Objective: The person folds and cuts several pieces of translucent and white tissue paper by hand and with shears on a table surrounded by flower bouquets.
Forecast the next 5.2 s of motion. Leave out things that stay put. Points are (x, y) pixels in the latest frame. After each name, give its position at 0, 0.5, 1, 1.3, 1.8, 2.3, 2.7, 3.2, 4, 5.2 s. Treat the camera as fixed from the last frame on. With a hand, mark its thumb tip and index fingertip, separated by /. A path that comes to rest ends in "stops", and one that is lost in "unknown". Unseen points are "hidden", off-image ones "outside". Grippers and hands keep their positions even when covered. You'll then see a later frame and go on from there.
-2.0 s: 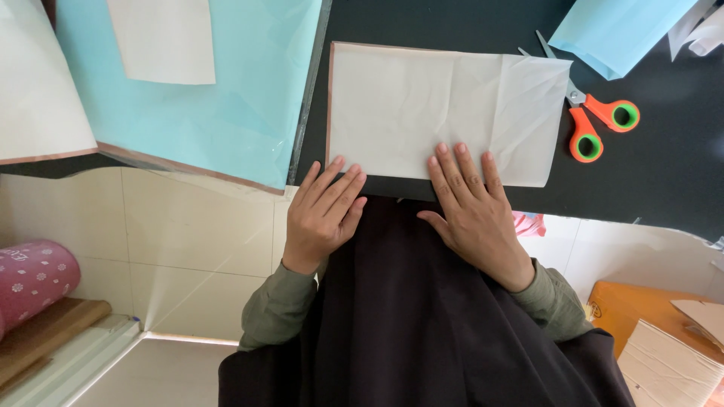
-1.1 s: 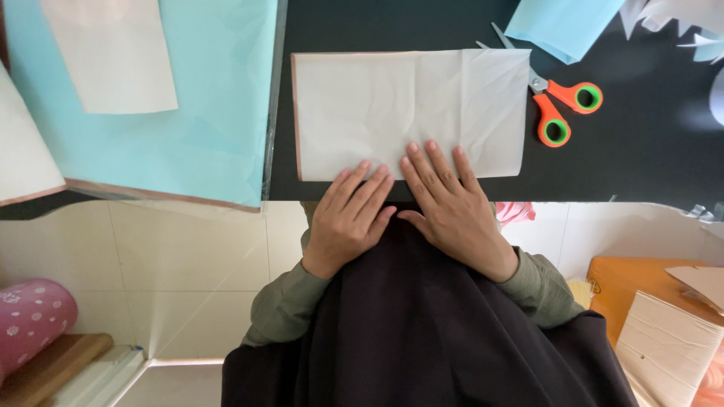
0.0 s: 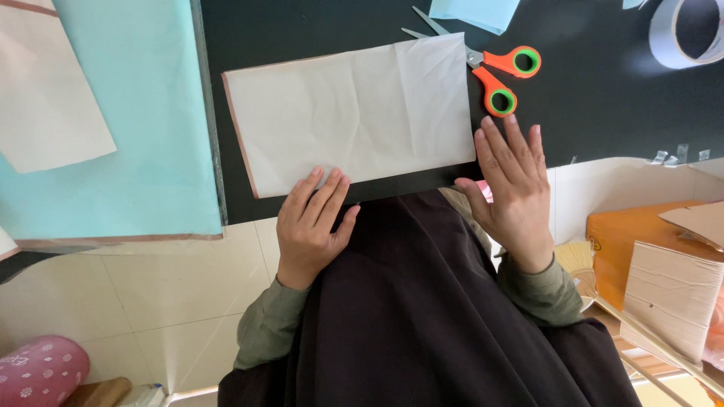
white translucent wrapping paper with brown border: (353, 114) (353, 114) (353, 114) (353, 114) (353, 114) (353, 114) (353, 114) (353, 114) (353, 114) (320, 81)
left hand: (360, 205)/(349, 179) (361, 206)/(350, 178) (363, 204)/(350, 178) (362, 205)/(349, 178) (355, 205)/(342, 180) (300, 216)/(272, 188) (377, 187)/(369, 148) (360, 163)/(355, 126) (362, 163)/(359, 126) (319, 178)/(281, 121)
right hand: (450, 177)/(476, 132) (369, 219)/(373, 174) (441, 185)/(440, 163) (489, 166)/(484, 154) (381, 200)/(371, 181) (377, 200)/(365, 179) (384, 196)/(375, 178) (444, 175)/(436, 162) (421, 176)/(415, 157) (447, 175)/(386, 189)

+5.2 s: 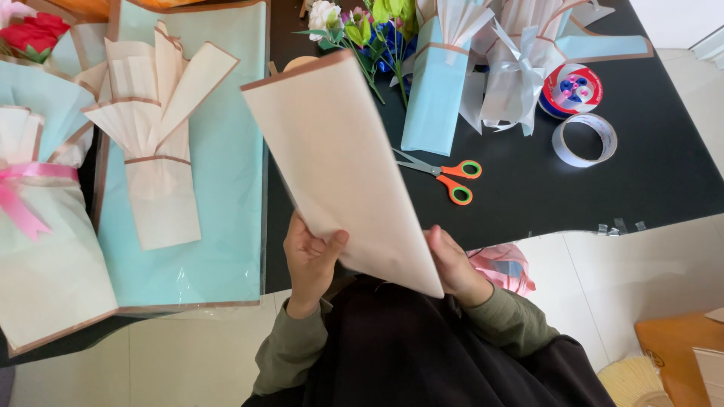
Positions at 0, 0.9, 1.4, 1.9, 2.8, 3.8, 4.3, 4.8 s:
white translucent wrapping paper with brown border: (345, 179) (363, 154) (352, 157) (355, 162) (320, 148) (368, 145) stops
orange-handled scissors: (440, 173) (440, 173) (440, 173) (455, 226) (414, 284) (410, 256) stops
left hand: (343, 228)/(321, 196) (284, 230)/(294, 233) (283, 212)/(283, 196) (281, 220)/(281, 203) (230, 206)/(215, 182) (282, 190)/(300, 206) (276, 194)/(296, 206) (276, 199)/(294, 211)
right hand: (433, 229)/(393, 245) (447, 191)/(451, 185) (476, 183)/(465, 170) (469, 218)/(464, 199) (422, 338)/(404, 296) (413, 293)/(398, 266) (415, 287)/(401, 263) (419, 292)/(404, 266)

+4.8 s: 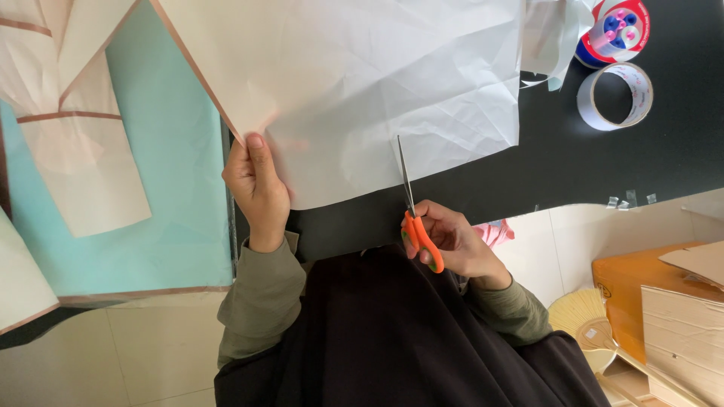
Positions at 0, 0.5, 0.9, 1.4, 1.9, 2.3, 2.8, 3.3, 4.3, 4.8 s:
left hand: (249, 147)/(272, 161) (247, 150)/(272, 161) (247, 151)/(273, 160) (256, 151)/(279, 166) (256, 152)/(280, 166) (256, 149)/(283, 162) (255, 153)/(277, 169) (261, 148)/(286, 172) (260, 164)/(292, 177) (263, 166)/(284, 179)
right hand: (422, 256)/(403, 225) (416, 254)/(404, 226) (414, 253)/(407, 227) (416, 255)/(405, 228) (412, 251)/(403, 225) (410, 250)/(402, 227) (410, 250)/(401, 228) (411, 244)/(403, 218) (401, 245)/(396, 215) (401, 239)/(393, 205)

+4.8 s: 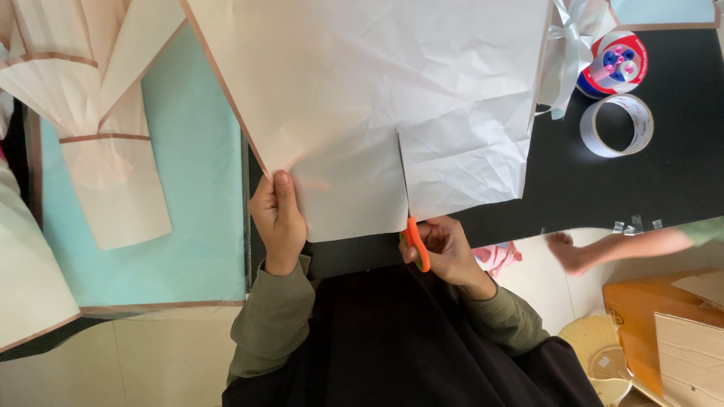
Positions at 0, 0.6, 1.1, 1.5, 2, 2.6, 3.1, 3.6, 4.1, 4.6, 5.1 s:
white translucent wrapping paper with brown border: (373, 96) (367, 99) (371, 101) (364, 108) (361, 110) (374, 111) (381, 114) (348, 117) (341, 123) (356, 131) (328, 140)
orange-handled scissors: (411, 217) (406, 218) (408, 214) (404, 218) (403, 218) (404, 216) (406, 213) (410, 220) (408, 223) (389, 216) (412, 233)
left hand: (275, 179)/(294, 192) (272, 183)/(294, 198) (276, 185)/(296, 200) (275, 194)/(296, 203) (276, 196)/(297, 204) (279, 192)/(299, 209) (285, 194)/(304, 212) (281, 195)/(300, 213) (279, 206)/(297, 224) (288, 181)/(288, 184) (289, 210)/(272, 204)
right hand: (404, 251)/(397, 218) (400, 253)/(396, 223) (401, 247)/(401, 245) (394, 252)/(396, 255) (394, 253)/(397, 254) (395, 252)/(400, 246) (399, 248)/(404, 240) (392, 258)/(399, 238) (396, 259)/(404, 226) (386, 253)/(387, 223) (398, 270)/(407, 236)

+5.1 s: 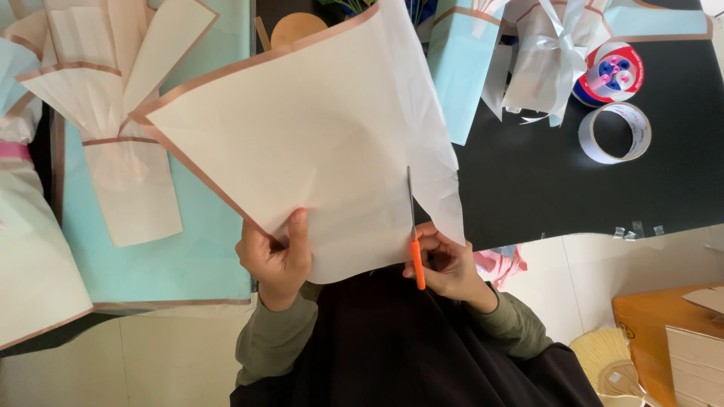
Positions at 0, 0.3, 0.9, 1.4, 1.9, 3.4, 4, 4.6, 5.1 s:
white translucent wrapping paper with brown border: (334, 147) (392, 184) (360, 146) (357, 147) (356, 148) (355, 148) (355, 147) (360, 151) (361, 151)
orange-handled scissors: (414, 239) (434, 304) (397, 232) (397, 230) stops
left hand: (295, 214)/(279, 208) (318, 251)/(284, 236) (297, 194)/(291, 192) (300, 186)/(295, 198) (302, 189)/(295, 199) (299, 193)/(294, 198) (300, 194)/(294, 200) (310, 197)/(300, 203) (312, 199)/(300, 206)
right hand: (400, 275)/(409, 241) (419, 304)/(437, 270) (391, 267)/(388, 250) (396, 267)/(395, 234) (395, 263)/(392, 234) (389, 263)/(386, 242) stops

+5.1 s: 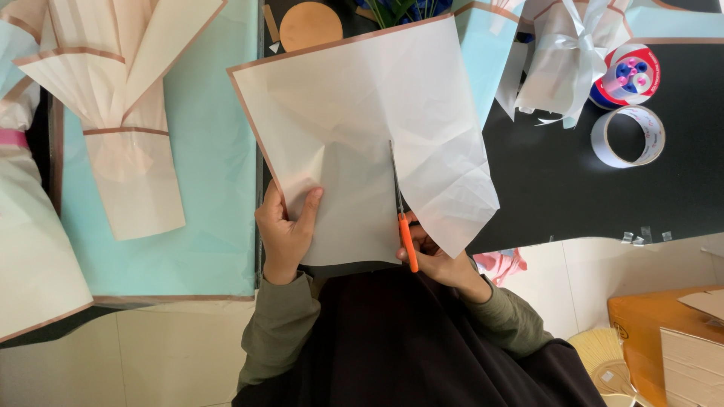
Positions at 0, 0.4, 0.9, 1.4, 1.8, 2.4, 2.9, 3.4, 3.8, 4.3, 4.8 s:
white translucent wrapping paper with brown border: (369, 139) (368, 139) (369, 139) (368, 141) (374, 147) (374, 150) (374, 149) (375, 148) (375, 148) (376, 148) (382, 154)
right hand: (397, 251)/(394, 231) (397, 248)/(396, 240) (395, 249)/(396, 242) (393, 249)/(394, 240) (394, 245)/(395, 239) (391, 246)/(394, 246) (391, 247)/(398, 250) (390, 245)/(399, 249) (389, 245)/(398, 249) (392, 244)/(396, 242) (392, 247)/(394, 241)

